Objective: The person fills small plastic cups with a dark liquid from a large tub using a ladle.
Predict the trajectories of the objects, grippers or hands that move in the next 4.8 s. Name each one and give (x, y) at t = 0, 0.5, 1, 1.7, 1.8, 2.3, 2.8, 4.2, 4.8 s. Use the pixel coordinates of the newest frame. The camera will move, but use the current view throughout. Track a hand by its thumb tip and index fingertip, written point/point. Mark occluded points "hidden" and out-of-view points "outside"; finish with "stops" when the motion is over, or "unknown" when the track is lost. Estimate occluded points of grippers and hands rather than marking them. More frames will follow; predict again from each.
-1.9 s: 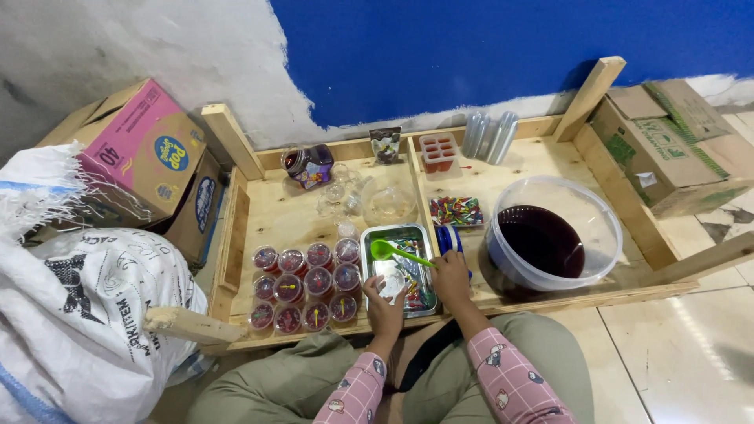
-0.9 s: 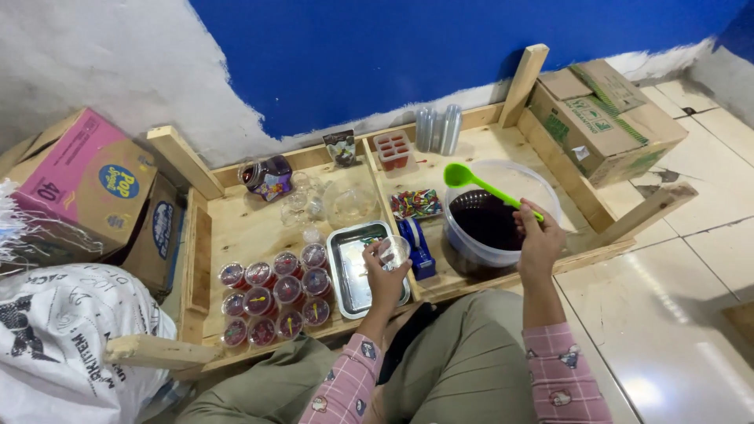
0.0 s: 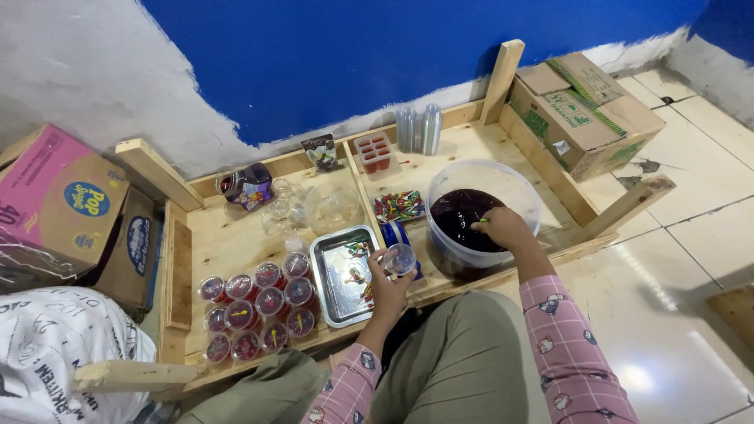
green plastic ladle: (481, 221) (477, 213) (476, 222) (466, 227) (467, 226) (475, 219) (470, 215) (483, 216) (480, 228)
right hand: (475, 227)/(484, 228) (473, 220)/(472, 210) (473, 228)/(477, 226) (466, 231)/(464, 224) (467, 230)/(465, 223) (482, 228)/(485, 225) (477, 217)/(474, 211) (480, 222)/(483, 215) (476, 219)/(487, 236)

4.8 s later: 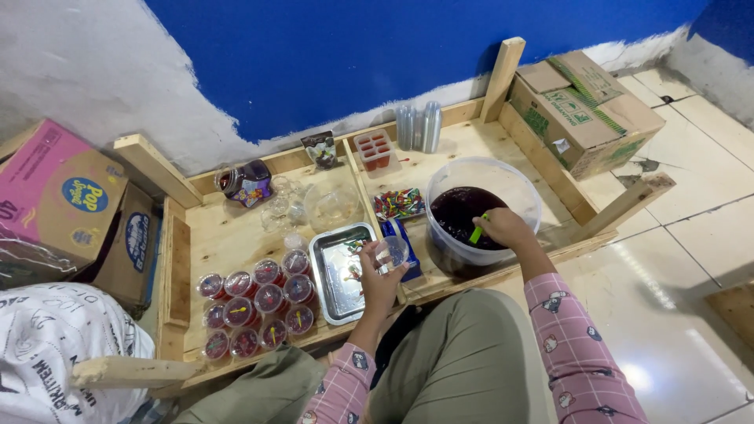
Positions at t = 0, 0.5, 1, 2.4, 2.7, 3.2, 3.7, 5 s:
green plastic ladle: (481, 225) (487, 209) (490, 215) (378, 232) (370, 235) (360, 238) (384, 229) (503, 211)
small clear plastic cup: (391, 252) (390, 252) (379, 255) (343, 255) (340, 253) (338, 245) (345, 245) (347, 255)
left hand: (409, 263)/(379, 243) (408, 263)/(378, 243) (398, 266)/(367, 246) (359, 264)/(325, 242) (356, 261)/(322, 240) (357, 256)/(323, 233) (362, 255)/(325, 230) (363, 264)/(333, 242)
right hand: (477, 216)/(487, 233) (498, 198)/(498, 203) (529, 199)/(516, 207) (417, 225)/(405, 227) (405, 237)/(396, 235) (385, 257)/(379, 250) (420, 239)/(416, 236) (552, 201)/(535, 209)

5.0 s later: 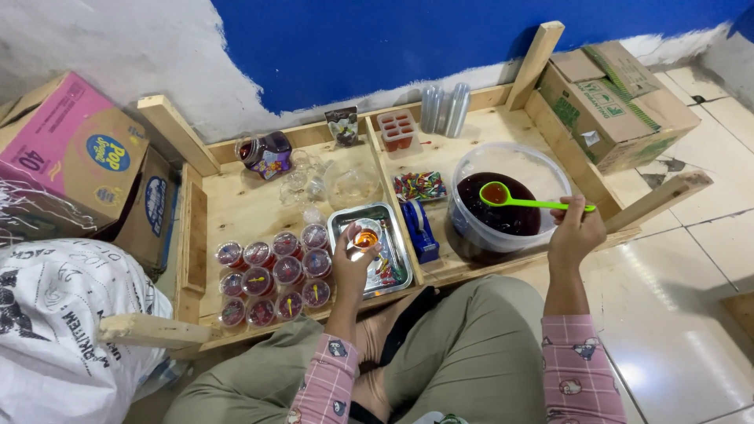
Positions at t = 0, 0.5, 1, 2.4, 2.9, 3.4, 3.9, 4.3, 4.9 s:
green plastic ladle: (528, 203) (531, 187) (447, 203) (394, 214) (382, 239) (458, 192) (505, 213) (523, 209) (521, 199)
right hand: (581, 195)/(561, 202) (596, 176)/(575, 185) (504, 183)/(485, 197) (434, 227)/(422, 225) (405, 271)/(400, 261) (492, 220)/(488, 214) (511, 209)/(518, 209) (565, 197)/(553, 205) (582, 193)/(565, 196)

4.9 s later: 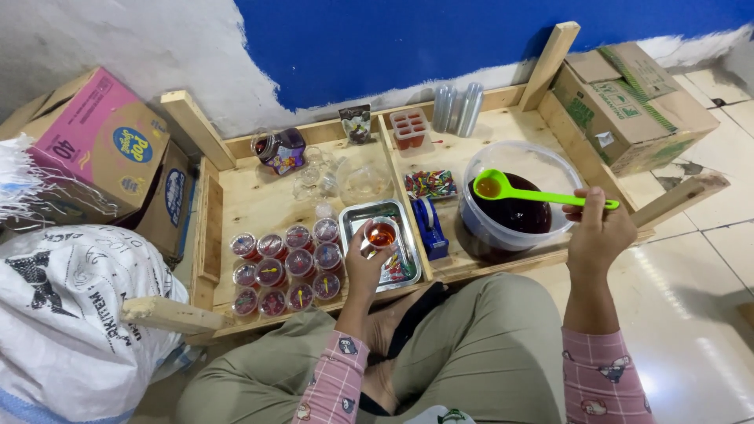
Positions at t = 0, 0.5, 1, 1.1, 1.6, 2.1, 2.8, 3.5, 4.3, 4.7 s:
green plastic ladle: (535, 196) (442, 216) (418, 214) (418, 212) (409, 216) (396, 229) (372, 224) (363, 229) stops
small clear plastic cup: (381, 234) (381, 233) (380, 233) (380, 232) (380, 233) (374, 235) (364, 249) (365, 255) stops
left hand: (394, 251)/(371, 221) (399, 250)/(370, 221) (398, 248)/(368, 220) (398, 248)/(368, 220) (397, 249)/(368, 220) (393, 249)/(362, 222) (377, 262)/(349, 241) (379, 261)/(355, 245) (377, 264)/(356, 250) (376, 269)/(347, 245)
right hand: (597, 190)/(579, 193) (493, 205)/(477, 211) (460, 228)/(449, 226) (457, 232)/(449, 226) (443, 257)/(441, 246) (433, 252)/(426, 244) (396, 230)/(395, 226) (377, 240)/(375, 239) (379, 253)/(376, 246) (379, 257)/(373, 248)

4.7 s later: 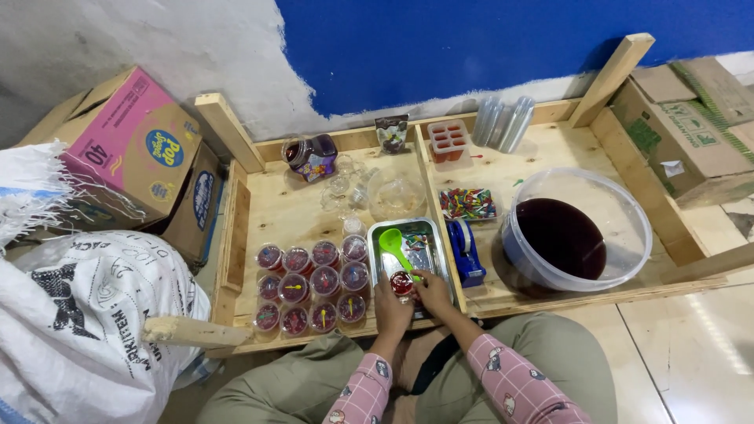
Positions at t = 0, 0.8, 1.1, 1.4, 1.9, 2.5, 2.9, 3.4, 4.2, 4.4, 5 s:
clear plastic cup lid: hidden hidden hidden (400, 203) (400, 199) (410, 235) (399, 279) stops
left hand: (412, 300)/(383, 271) (406, 289)/(396, 254) (410, 234)/(402, 219) (395, 194)/(392, 194) (396, 193)/(392, 195) (399, 239)/(396, 237) (395, 274)/(393, 272) (392, 286)/(386, 275) (394, 294)/(388, 279) stops
right hand: (415, 285)/(409, 273) (418, 269)/(414, 251) (415, 242)/(413, 230) (405, 212)/(403, 204) (401, 208)/(402, 202) (405, 261)/(398, 255) (415, 282)/(410, 269) (415, 281)/(417, 274) (407, 285)/(406, 270) (406, 285)/(405, 267) (407, 284)/(408, 273)

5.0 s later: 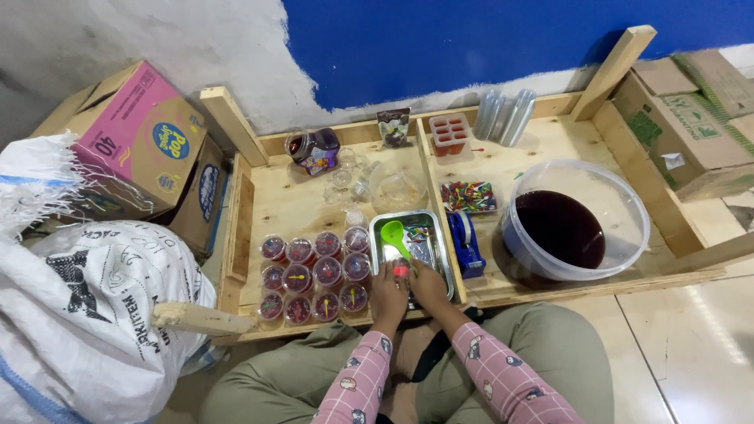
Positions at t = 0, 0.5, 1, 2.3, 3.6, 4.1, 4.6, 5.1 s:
small clear plastic cup: (401, 272) (401, 271) (402, 273) (405, 253) (419, 277) (412, 278) (401, 273) (404, 277)
clear plastic cup lid: (401, 269) (401, 269) (402, 270) (405, 249) (420, 275) (413, 277) (402, 271) (404, 275)
left hand: (402, 281)/(392, 262) (399, 281)/(387, 260) (399, 279)/(389, 260) (399, 259)/(390, 250) (410, 250)/(418, 262) (401, 251)/(408, 259) (386, 248)/(398, 256) (389, 250)/(398, 261)
right hand: (410, 271)/(411, 261) (406, 272)/(412, 273) (407, 274)/(412, 275) (417, 250)/(424, 255) (420, 249)/(418, 261) (418, 249)/(402, 259) (406, 272)/(396, 267) (421, 250)/(398, 268)

